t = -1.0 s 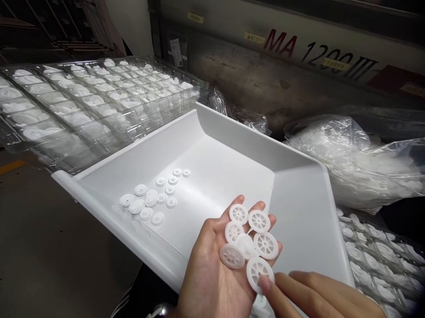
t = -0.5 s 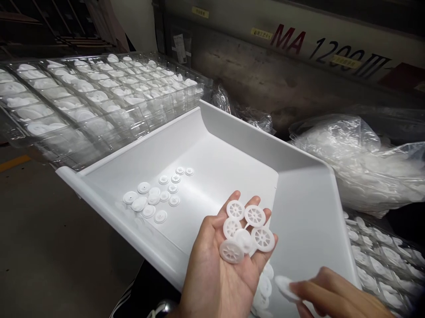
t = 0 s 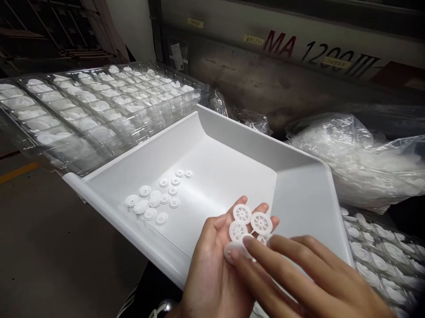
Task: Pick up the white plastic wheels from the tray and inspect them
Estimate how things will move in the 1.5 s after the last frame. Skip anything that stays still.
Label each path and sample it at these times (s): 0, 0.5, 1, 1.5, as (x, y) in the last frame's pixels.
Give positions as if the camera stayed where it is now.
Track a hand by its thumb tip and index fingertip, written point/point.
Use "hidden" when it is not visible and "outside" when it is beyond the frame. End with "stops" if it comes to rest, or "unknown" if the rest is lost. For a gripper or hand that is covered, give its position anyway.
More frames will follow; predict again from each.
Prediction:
bunch of white spoked plastic wheels: (247, 229) (266, 243) (270, 245) (271, 248)
left hand: (226, 211)/(244, 200) (239, 214)/(263, 203) (244, 217)/(275, 211) (246, 217)/(274, 209)

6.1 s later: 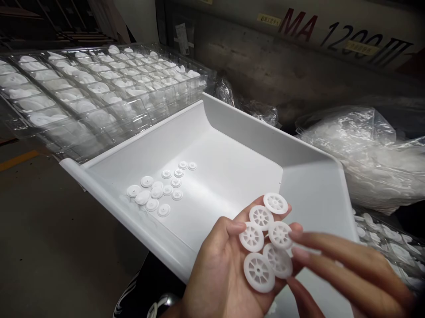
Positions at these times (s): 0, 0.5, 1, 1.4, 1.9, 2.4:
bunch of white spoked plastic wheels: (267, 242) (269, 248) (270, 248) (273, 251) stops
left hand: (250, 221)/(278, 200) (255, 222)/(278, 198) (269, 225)/(286, 191) (271, 230)/(290, 195) (271, 232)/(293, 198) (266, 224)/(285, 199)
right hand: (272, 266)/(270, 232) (283, 235)/(269, 202) (281, 235)/(266, 206) (284, 240)/(268, 210) (287, 238)/(271, 208) (296, 234)/(287, 208)

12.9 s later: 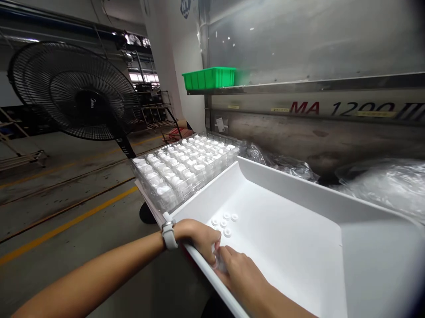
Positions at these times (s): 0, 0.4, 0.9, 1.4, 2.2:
bunch of solid white plastic wheels: (216, 257) (224, 251) (238, 242) outside (317, 315)
left hand: (222, 260)/(215, 253) (219, 262)/(217, 256) (245, 238)/(245, 223) (315, 293)/(332, 289) (327, 299)/(332, 280)
right hand: (215, 270)/(216, 259) (207, 261)/(212, 262) (249, 246)/(246, 245) (319, 299)/(307, 299) unknown

